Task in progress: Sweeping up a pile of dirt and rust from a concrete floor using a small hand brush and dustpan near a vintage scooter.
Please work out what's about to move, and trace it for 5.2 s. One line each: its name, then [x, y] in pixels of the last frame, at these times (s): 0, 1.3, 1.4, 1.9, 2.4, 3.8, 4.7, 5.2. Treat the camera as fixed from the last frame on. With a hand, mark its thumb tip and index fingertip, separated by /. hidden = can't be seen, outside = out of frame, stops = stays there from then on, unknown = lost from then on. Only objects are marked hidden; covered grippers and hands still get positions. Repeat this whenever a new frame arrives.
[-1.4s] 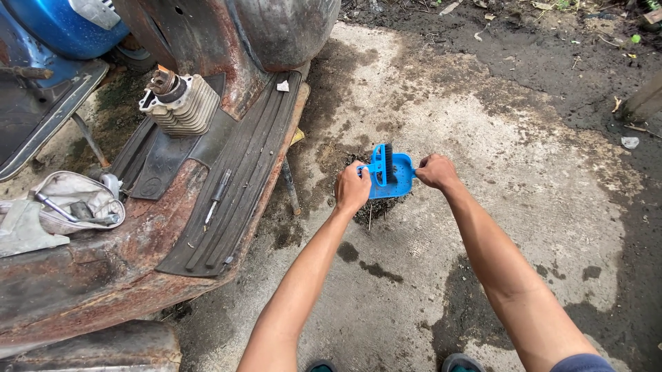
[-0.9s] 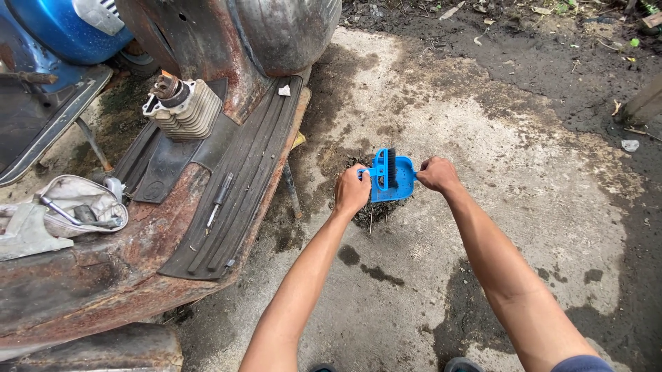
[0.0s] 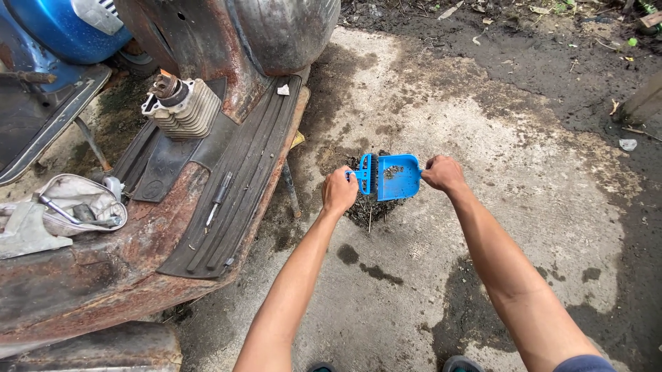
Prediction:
blue hand brush: [366, 174] [387, 181] [382, 183] [375, 176] [370, 177] [370, 174] [368, 168] [363, 173]
left hand: [353, 179]/[358, 181] [368, 181]/[373, 186] [362, 182]/[368, 186] [354, 178]/[360, 180] [354, 180]/[361, 183] [357, 181]/[363, 183] [352, 178]/[358, 178] [350, 180]/[356, 181]

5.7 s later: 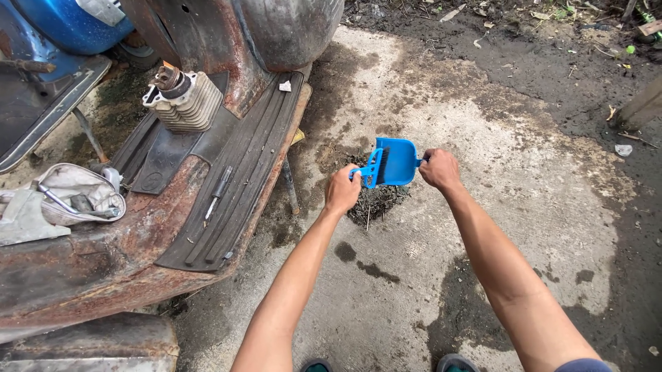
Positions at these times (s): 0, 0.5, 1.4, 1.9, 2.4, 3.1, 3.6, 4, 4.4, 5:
blue hand brush: [373, 168] [354, 189] [327, 217] [321, 208] [315, 199] [288, 217] [297, 227] [281, 225] [277, 213] [286, 216]
blue dustpan: [397, 161] [405, 161] [409, 165] [409, 164] [385, 179] [348, 227] [333, 237] stops
left hand: [355, 174]/[361, 175] [318, 200]/[317, 201] [331, 193]/[328, 195] [309, 192]/[306, 192] [307, 213]/[305, 211] [282, 232]/[279, 234] [291, 242]/[291, 244] [279, 241]/[279, 243] [278, 235]/[276, 235] [272, 235]/[272, 234]
right hand: [422, 165]/[420, 166] [431, 165]/[430, 165] [436, 170]/[434, 170] [436, 167]/[434, 168] [410, 176]/[408, 177] [370, 222]/[370, 222] [352, 231]/[352, 229] stops

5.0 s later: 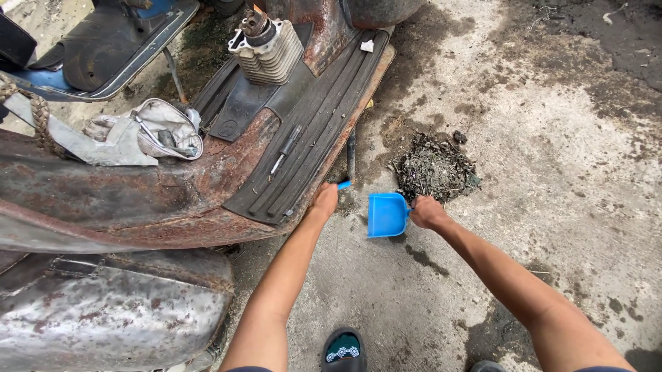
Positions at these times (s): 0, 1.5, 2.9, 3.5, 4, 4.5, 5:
blue hand brush: [343, 185] [381, 177] [346, 194] [343, 207] [321, 199] hidden hidden
blue dustpan: [388, 215] [391, 214] [393, 220] [391, 188] [430, 161] [465, 177] [441, 170]
left hand: [327, 201]/[327, 200] [374, 188]/[371, 186] [333, 202]/[333, 207] [326, 217]/[334, 220] [334, 213]/[332, 213] [368, 189]/[364, 191] [366, 194]/[360, 192]
right hand: [412, 215]/[410, 211] [418, 218]/[415, 214] [415, 206]/[417, 205] [418, 182]/[418, 186] [463, 165]/[460, 167] [500, 176]/[496, 179] [470, 167]/[473, 171]

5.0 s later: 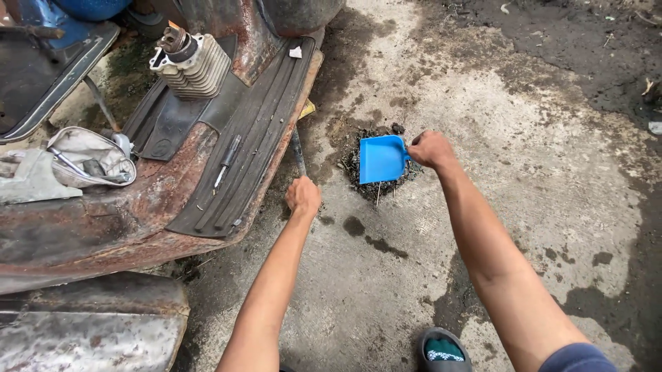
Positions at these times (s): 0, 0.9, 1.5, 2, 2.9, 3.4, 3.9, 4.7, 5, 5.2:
blue hand brush: hidden hidden hidden hidden [373, 206] [379, 202] [376, 192] [388, 198] [400, 202] [398, 187]
blue dustpan: [383, 159] [375, 134] [394, 177] [404, 184] [415, 197] [418, 189] [426, 188] [426, 189] [432, 188] [434, 187]
left hand: [317, 192]/[311, 192] [316, 193]/[313, 194] [325, 184]/[323, 185] [354, 182]/[353, 186] [360, 194]/[364, 198] [366, 190]/[365, 195] [361, 193]/[364, 195] [374, 202]/[375, 198] [386, 202]/[387, 197] [384, 195]/[385, 194]
right hand: [406, 151]/[410, 156] [402, 130]/[405, 138] [415, 163]/[420, 168] [429, 172]/[432, 178] [447, 187]/[439, 186] [449, 176]/[441, 176] [460, 175]/[450, 174] [458, 174]/[450, 175] [459, 173]/[456, 175] [459, 172]/[459, 174]

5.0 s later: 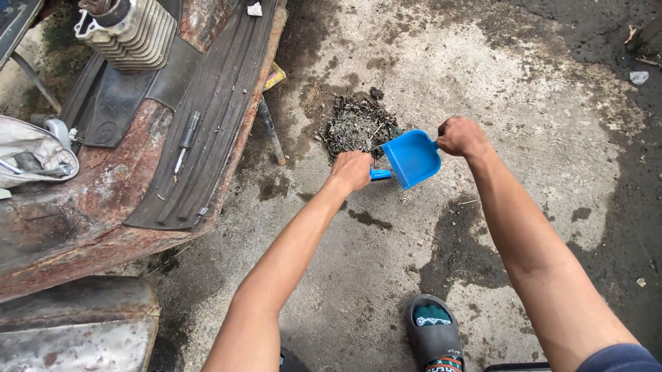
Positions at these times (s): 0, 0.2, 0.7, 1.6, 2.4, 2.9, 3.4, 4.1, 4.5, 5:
blue hand brush: [380, 175] [376, 159] [383, 166] [387, 150] [439, 132] [444, 143] [432, 138] [443, 138] [457, 147] [458, 164]
blue dustpan: [412, 158] [414, 157] [417, 156] [451, 167] [546, 217] [543, 206] [535, 195] [566, 216] [609, 280] [562, 273]
left hand: [365, 176]/[365, 170] [362, 169]/[364, 167] [366, 172]/[367, 170] [376, 160]/[374, 158] [424, 140]/[424, 141] [429, 149]/[429, 150] [418, 143]/[422, 145] [429, 138]/[430, 136] [441, 145]/[442, 141] [447, 160]/[444, 156]
right hand: [439, 140]/[436, 142] [439, 140]/[439, 141] [439, 139]/[444, 143] [476, 155]/[483, 157] [593, 220]/[601, 224] [595, 213]/[595, 225] [589, 207]/[577, 216] [614, 222]/[611, 231] outside/[659, 297] [606, 285]/[602, 282]

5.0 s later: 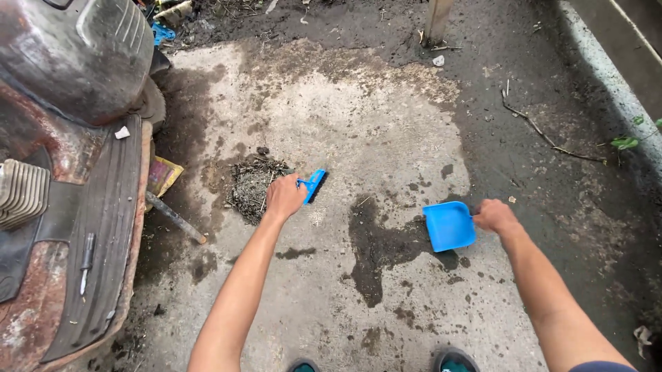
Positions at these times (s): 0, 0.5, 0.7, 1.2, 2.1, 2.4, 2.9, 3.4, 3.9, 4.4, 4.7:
blue hand brush: [313, 185] [315, 187] [316, 187] [315, 188] [312, 194] [310, 194] [312, 198] [315, 201] [318, 208] stops
blue dustpan: [450, 225] [451, 228] [429, 235] [422, 234] [417, 224] [414, 225] [408, 226] [406, 226] [433, 225] [426, 230] [449, 239]
left hand: [302, 187]/[303, 184] [303, 189]/[304, 189] [304, 189]/[305, 189] [303, 191]/[304, 190] [299, 197]/[300, 196] [299, 199]/[300, 197] [302, 200]/[303, 199] [304, 202]/[305, 201] [311, 204]/[310, 197] stops
right hand: [477, 219]/[478, 218] [478, 218]/[476, 218] [455, 223]/[451, 222] [443, 227]/[444, 225] [446, 219]/[442, 218] [442, 225]/[441, 224] [435, 225]/[432, 224] [429, 225]/[428, 224] [453, 214]/[454, 217] [446, 222]/[448, 222] [469, 231]/[474, 232]

